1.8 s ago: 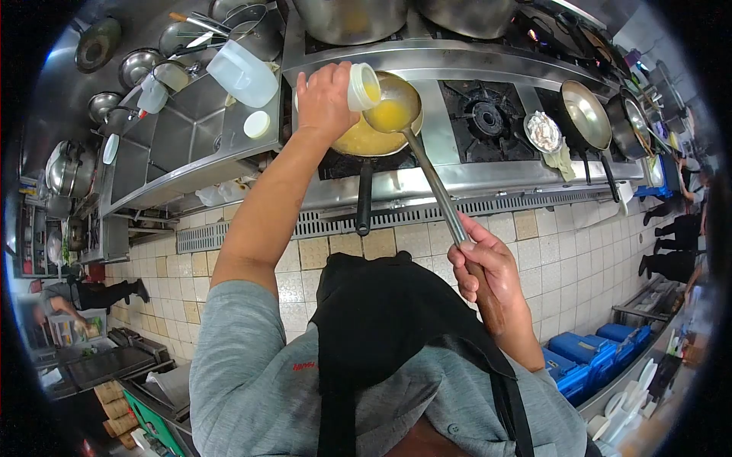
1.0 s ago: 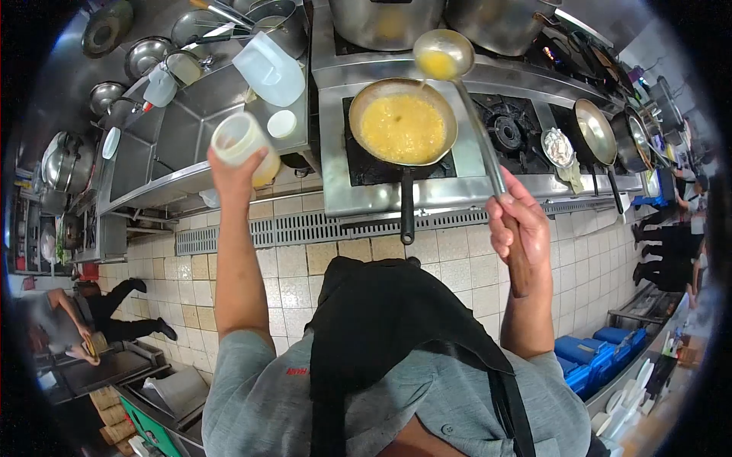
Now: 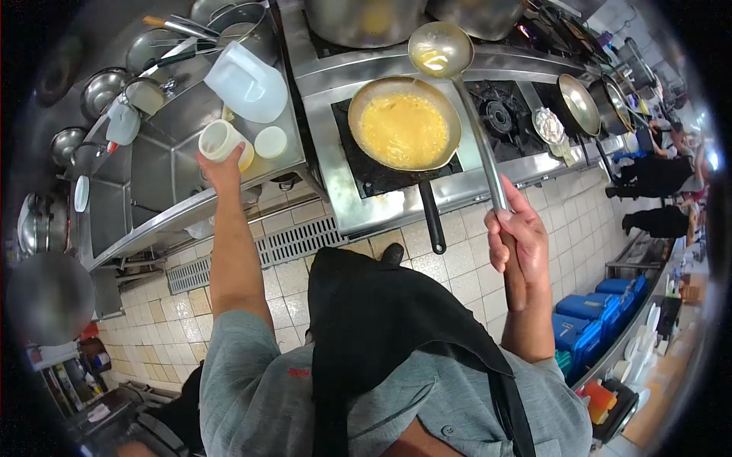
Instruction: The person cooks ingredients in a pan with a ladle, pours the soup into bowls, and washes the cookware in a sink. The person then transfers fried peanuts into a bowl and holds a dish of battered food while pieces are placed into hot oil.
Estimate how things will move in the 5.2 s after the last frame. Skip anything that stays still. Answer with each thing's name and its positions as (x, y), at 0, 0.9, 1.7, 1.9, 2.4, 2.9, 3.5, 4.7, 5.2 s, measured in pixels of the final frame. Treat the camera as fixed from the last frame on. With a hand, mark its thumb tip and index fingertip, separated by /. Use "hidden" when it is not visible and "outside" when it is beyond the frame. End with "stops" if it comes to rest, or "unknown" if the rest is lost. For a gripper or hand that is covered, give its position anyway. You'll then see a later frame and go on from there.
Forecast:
translucent plastic jar of yellow liquid: (226, 145) (237, 144) stops
round white jar lid: (271, 142) (273, 133) (225, 126) stops
long steel ladle with wooden handle: (484, 149) (429, 172) (432, 154) (439, 160) (478, 171) (501, 175) (515, 150) (506, 161) (506, 163)
metal frying pan with black handle: (404, 125) (404, 125) (404, 125) (404, 125) (404, 125) (418, 127) (429, 122) (434, 130) (438, 129)
left hand: (242, 145)/(207, 143) (287, 142)/(295, 123) (243, 135)/(232, 107) (247, 129)/(233, 107) (389, 194)/(390, 200) (433, 211)/(431, 227) (442, 214)/(438, 225) (444, 216)/(441, 221) (406, 227)/(415, 231)
right hand: (504, 213)/(497, 179) (405, 259)/(435, 225) (409, 256)/(437, 219) (417, 265)/(445, 226) (479, 266)/(492, 222) (515, 258)/(518, 216) (537, 231)/(538, 192) (527, 222)/(522, 187) (522, 223)/(522, 188)

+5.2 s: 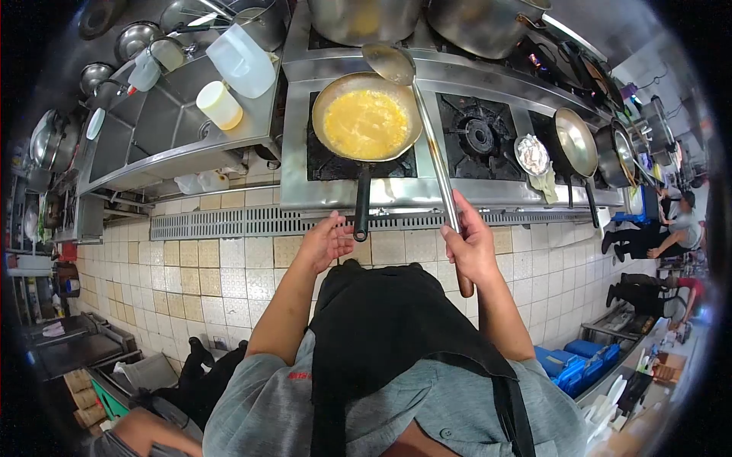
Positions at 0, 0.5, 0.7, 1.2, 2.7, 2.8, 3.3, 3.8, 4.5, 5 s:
long steel ladle with wooden handle: (438, 163) (445, 159) (451, 157) (451, 143) (465, 155) (465, 153) (462, 148) (457, 139) (448, 122) outside
left hand: (334, 212)/(346, 220) (378, 200)/(377, 205) (385, 203)/(378, 206) (382, 199)/(381, 204) (390, 202)/(386, 204) (393, 201)/(388, 203) (390, 195)/(386, 199) (393, 200)/(387, 202) (389, 196)/(389, 202) (362, 203)/(381, 212)
right hand: (445, 231)/(455, 194) (459, 224)/(466, 190) (472, 221)/(474, 188) (476, 189)/(472, 163) (491, 213)/(489, 183) (488, 210)/(487, 179) (487, 203)/(485, 174) (486, 201)/(483, 171) (482, 181)/(477, 152) outside

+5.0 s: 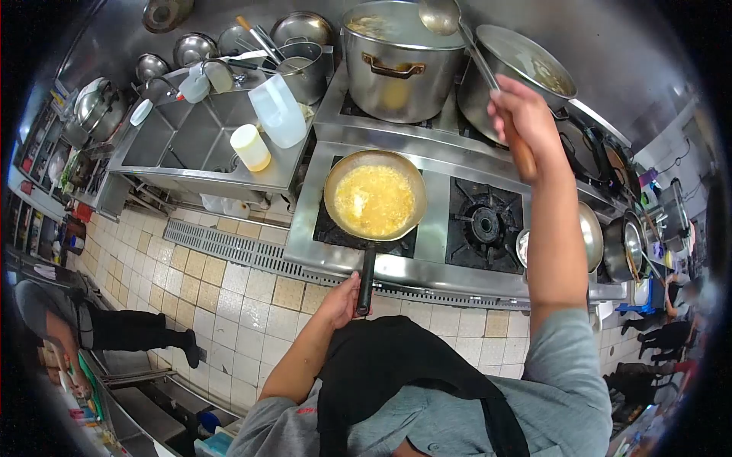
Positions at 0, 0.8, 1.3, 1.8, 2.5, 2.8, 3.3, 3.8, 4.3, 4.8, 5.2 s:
long steel ladle with wooden handle: (484, 69) (486, 59) (453, 211) (421, 256) (472, 405) (519, 452) outside outside outside hidden hidden
metal frying pan with black handle: (375, 195) (374, 196) (373, 197) (378, 207) (492, 319) (536, 387) (567, 426) outside outside hidden hidden
left hand: (353, 273)/(369, 285) (352, 280)/(362, 290) (362, 273)/(375, 280) (371, 290)/(364, 290) (424, 383)/(417, 377) (467, 429)/(461, 425) (516, 446)/(514, 441) (566, 456)/(565, 452) outside outside outside
right hand: (494, 96)/(496, 81) (508, 67)/(504, 73) (485, 253)/(477, 228) (422, 309)/(432, 282) (466, 445)/(469, 424) outside outside outside outside outside outside

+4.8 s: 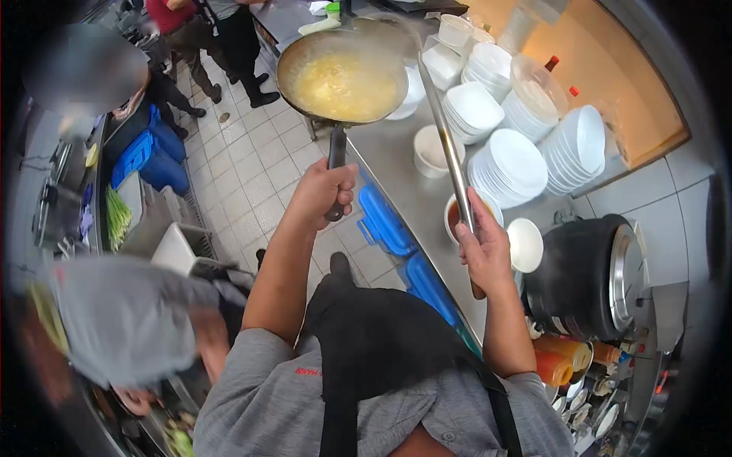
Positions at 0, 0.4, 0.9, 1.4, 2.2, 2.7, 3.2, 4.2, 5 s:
long steel ladle with wooden handle: (446, 139) (431, 83) (427, 51) (405, 24) (429, 59) (437, 69) (430, 101) (450, 269) outside
metal frying pan with black handle: (342, 77) (344, 43) (356, 31) (369, 23) (393, 18) (391, 25) (390, 32) (486, 139) (475, 454)
left hand: (356, 167)/(344, 170) (337, 110)/(329, 112) (333, 93)/(325, 96) (317, 76)/(308, 76) (325, 74)/(313, 74) (325, 83)/(313, 80) (323, 88)/(316, 85) (355, 200)/(357, 193) (446, 443)/(448, 440)
right hand: (462, 230)/(469, 194) (447, 169)/(456, 138) (451, 134)/(457, 108) (432, 104)/(438, 77) (446, 138)/(454, 110) (476, 146)/(472, 115) (460, 182)/(462, 152) (369, 340)/(413, 326) outside

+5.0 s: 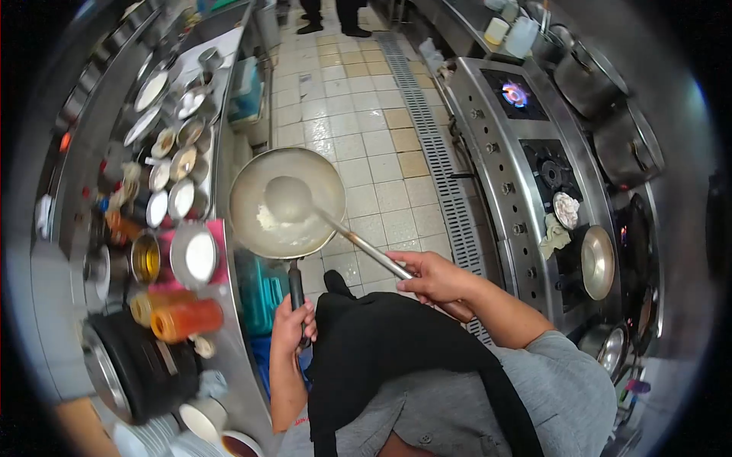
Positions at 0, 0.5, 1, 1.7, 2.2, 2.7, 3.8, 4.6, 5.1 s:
long steel ladle with wooden handle: (366, 246) (420, 155) (404, 60) (478, 30) (481, 31) (473, 41) (473, 37) (473, 37) hidden
metal frying pan with black handle: (287, 203) (349, 83) (364, 20) outside (479, 1) (480, 28) (478, 35) (478, 35) hidden
left hand: (312, 304)/(308, 303) (332, 140)/(329, 143) (348, 52)/(344, 54) outside (463, 8)/(459, 6) (454, 22)/(451, 21) (512, 12)/(515, 17) (472, 122)/(464, 129) (467, 132)/(461, 136)
right hand: (403, 289)/(386, 256) (430, 157)/(432, 143) (416, 43)/(417, 42) (468, 7)/(475, 12) (475, 5)/(481, 16) (474, 20)/(476, 29) (377, 37)/(371, 45) (363, 88)/(361, 99) (309, 122)/(305, 129)

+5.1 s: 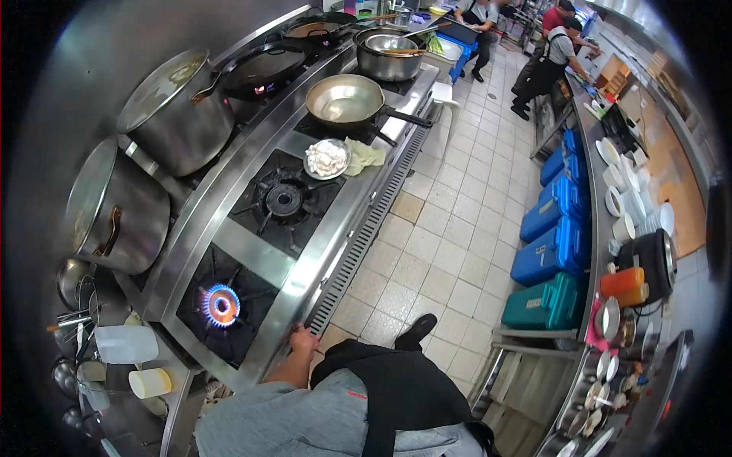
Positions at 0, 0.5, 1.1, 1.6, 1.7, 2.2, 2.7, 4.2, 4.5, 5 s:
mesh strainer with wooden handle: (317, 29) (317, 29) (317, 29) (320, 24) (320, 23) (329, 15) (341, 10) (390, 37) (390, 35) (389, 41)
left hand: (303, 324)/(305, 326) (295, 327)/(292, 333) (315, 307)/(306, 319) (426, 267)/(427, 290) (438, 266)/(440, 288) (423, 234)/(419, 255) (426, 225)/(421, 244) (461, 219)/(457, 230) (466, 192)/(462, 204) (466, 192)/(463, 205)
right hand: (455, 424)/(459, 420) (539, 232)/(540, 230) (440, 50)/(438, 50) (387, 17)/(383, 22) (379, 20)/(375, 23) (382, 21)/(383, 22) (398, 17)/(397, 19) (464, 59)/(459, 63) stops

